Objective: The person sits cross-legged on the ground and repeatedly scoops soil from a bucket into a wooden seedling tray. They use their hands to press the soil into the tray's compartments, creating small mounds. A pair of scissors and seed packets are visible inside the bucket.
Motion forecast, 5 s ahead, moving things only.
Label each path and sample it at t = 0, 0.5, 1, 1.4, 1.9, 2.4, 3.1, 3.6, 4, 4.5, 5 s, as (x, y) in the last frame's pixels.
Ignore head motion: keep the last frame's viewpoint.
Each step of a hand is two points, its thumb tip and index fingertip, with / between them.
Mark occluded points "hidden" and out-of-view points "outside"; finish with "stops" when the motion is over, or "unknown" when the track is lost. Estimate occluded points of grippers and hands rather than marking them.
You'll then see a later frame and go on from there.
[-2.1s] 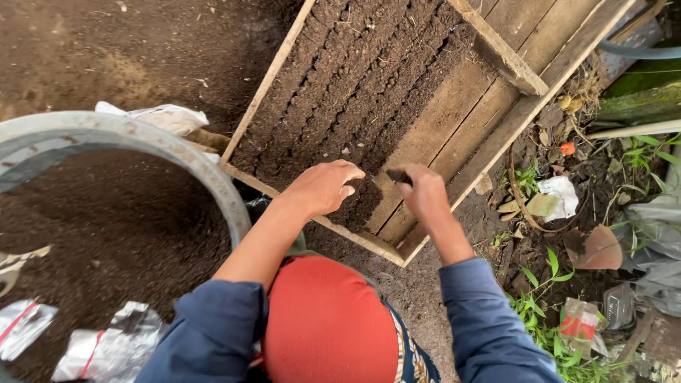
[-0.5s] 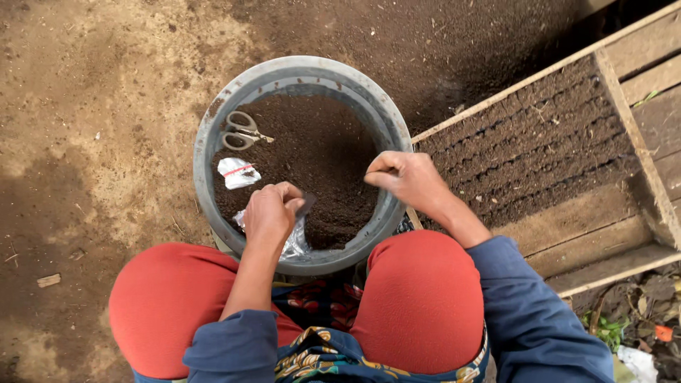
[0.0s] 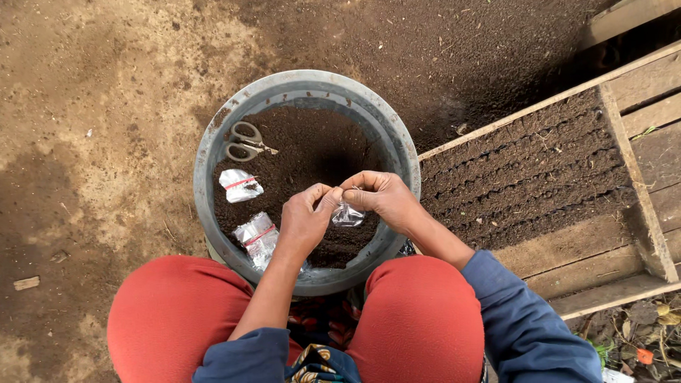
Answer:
small clear plastic seedling bag: (346, 213) (336, 198) (330, 202) (326, 204) (328, 201) (320, 189) (336, 201) (499, 200) (504, 261) (479, 255) hidden
left hand: (338, 188)/(341, 198) (331, 195)/(339, 199) (295, 199)/(306, 201) (320, 210)/(323, 195) (329, 196)/(331, 186) (331, 202)/(313, 177) (354, 216)/(353, 201) (432, 195)/(438, 175) (502, 244)/(503, 239) (503, 248)/(503, 245) (286, 219)/(286, 205)
right hand: (343, 197)/(341, 187) (337, 216)/(341, 210) (304, 194)/(318, 185) (337, 146)/(329, 151) (341, 210)/(331, 195) (329, 221)/(329, 207) (332, 189)/(328, 178) (495, 210)/(499, 191) (501, 274)/(504, 267) (486, 250)/(486, 259) (491, 215)/(472, 196)

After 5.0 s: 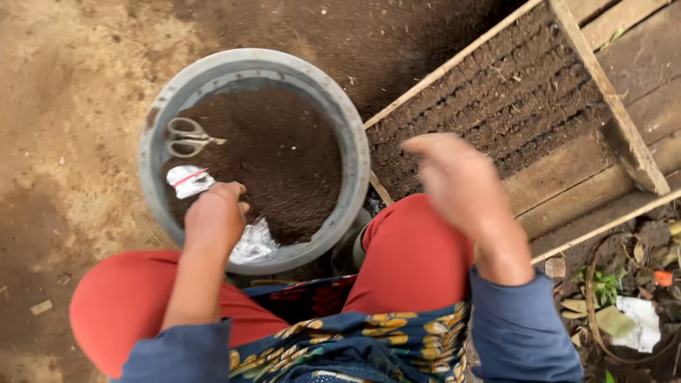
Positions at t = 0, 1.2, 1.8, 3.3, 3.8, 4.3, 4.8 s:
small clear plastic seedling bag: hidden (245, 185) (246, 206) (280, 190) (269, 185) (266, 187) (278, 184)
left hand: (246, 208)/(245, 195) (236, 173)/(258, 184) (236, 196)/(241, 199) (273, 194)/(280, 184) (269, 192)/(269, 176) (276, 200)/(275, 179) (291, 197)/(277, 173)
right hand: (429, 164)/(405, 148) (236, 174)/(255, 204) (273, 192)/(274, 193) (274, 137)/(272, 140) (257, 159)/(251, 162) (273, 193)/(255, 183) (273, 129)/(274, 147)

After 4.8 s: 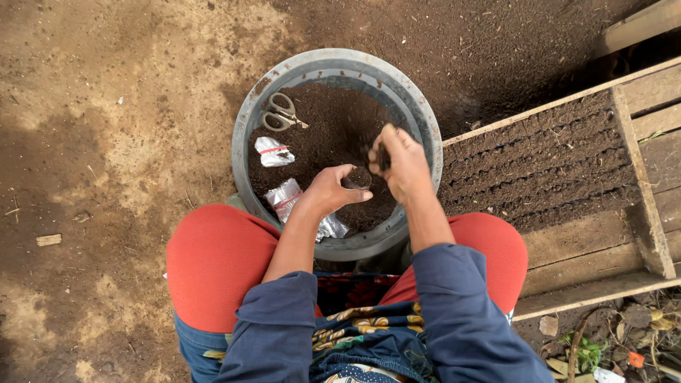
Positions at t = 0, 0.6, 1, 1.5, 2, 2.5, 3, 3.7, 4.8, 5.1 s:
small clear plastic seedling bag: (358, 178) (380, 185) (556, 222) (507, 245) hidden hidden hidden hidden hidden hidden
left hand: (371, 192)/(355, 168) (385, 204)/(388, 184) (497, 219)/(502, 211) (513, 238)/(515, 236) (488, 204)/(490, 200) (321, 207)/(311, 200) (333, 198)/(319, 190) (343, 160)/(341, 168) (331, 177)/(337, 168) (339, 175)/(337, 162)
right hand: (384, 127)/(380, 143) (380, 202)/(381, 177) (544, 230)/(549, 218) (509, 244)/(509, 243) (510, 236)/(510, 237) (450, 143)/(452, 145) (363, 169)/(364, 161) (350, 161)/(353, 158) (367, 121)/(356, 129) (363, 121)/(354, 127)

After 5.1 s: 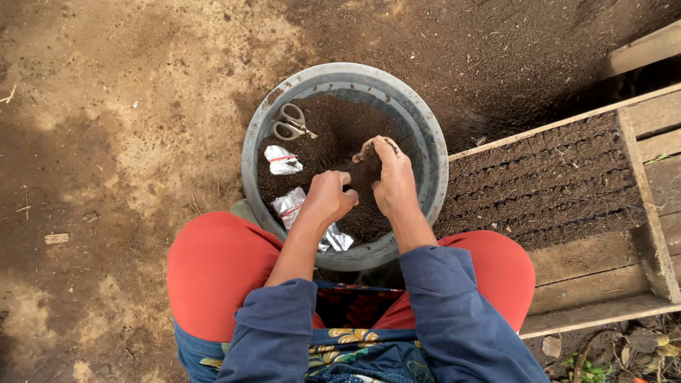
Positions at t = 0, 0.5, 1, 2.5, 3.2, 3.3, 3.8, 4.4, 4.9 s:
small clear plastic seedling bag: (354, 185) (353, 181) (354, 178) (503, 270) hidden hidden hidden hidden hidden
small clear plastic seedling bag: hidden hidden hidden hidden hidden hidden (346, 196) (352, 206) (327, 202)
left hand: (350, 192)/(348, 179) (356, 189)/(352, 171) (347, 196)/(350, 173) (533, 262)/(527, 260) (336, 236)/(318, 211) (329, 228)/(319, 216) (337, 197)/(339, 187) (344, 185)/(344, 190) (315, 197)/(319, 202)
right hand: (376, 140)/(367, 145) (365, 169)/(348, 160) (357, 189)/(352, 163) (511, 271)/(511, 272) (537, 179)/(537, 169) (493, 163)/(494, 153) (351, 196)/(364, 178) (347, 188)/(352, 190) (327, 204)/(328, 200)

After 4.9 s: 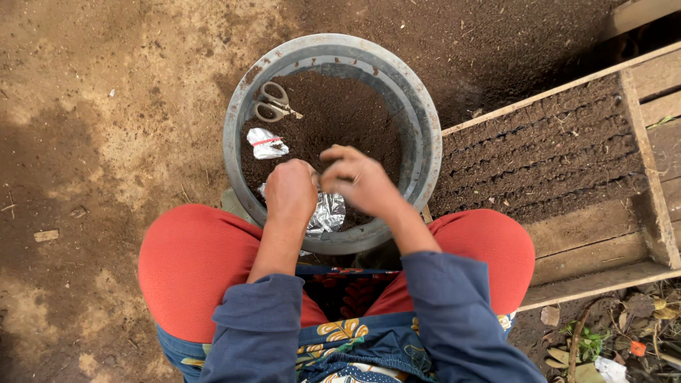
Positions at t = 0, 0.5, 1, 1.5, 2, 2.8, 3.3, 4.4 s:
small clear plastic seedling bag: (320, 185) (331, 180) (347, 175) (347, 167) (349, 162) (365, 166) (505, 170) hidden
left hand: (308, 181)/(312, 186) (320, 172)/(332, 177) (347, 175)/(344, 162) (345, 174)/(344, 162) (355, 178)/(354, 153) (376, 182)/(370, 158) (447, 185)/(456, 162) (463, 161)/(466, 152)
right hand: (320, 187)/(321, 183) (331, 157)/(340, 148) (360, 119)/(351, 127) (354, 152)/(337, 145) (365, 169)/(352, 156) (369, 133)/(359, 146) (501, 180)/(503, 162) (561, 221)/(559, 220)

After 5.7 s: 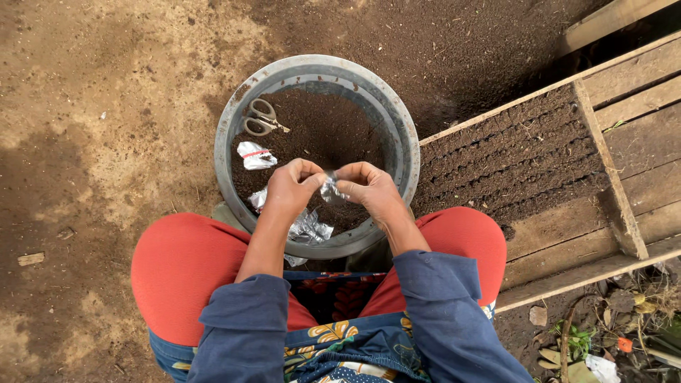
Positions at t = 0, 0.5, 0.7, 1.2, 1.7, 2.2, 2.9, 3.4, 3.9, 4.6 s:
small clear plastic seedling bag: (332, 188) (329, 182) (318, 184) (315, 183) (328, 176) (331, 172) (334, 164) (335, 172) (335, 174) (343, 185)
left hand: (323, 178)/(321, 171) (330, 170)/(331, 174) (301, 181)/(303, 186) (304, 179)/(313, 176) (328, 180)/(326, 168) (334, 171)/(336, 162) (336, 177)/(339, 164) (343, 185)/(342, 175) (348, 187)/(345, 169) (358, 199)/(346, 173)
right hand: (332, 184)/(339, 173) (322, 186)/(332, 184) (302, 194)/(305, 189) (311, 169)/(318, 161) (341, 129)/(332, 136) (347, 182)/(332, 176) (355, 164)/(346, 162) (335, 159)/(329, 148) (325, 198)/(334, 182) (350, 122)/(350, 147)

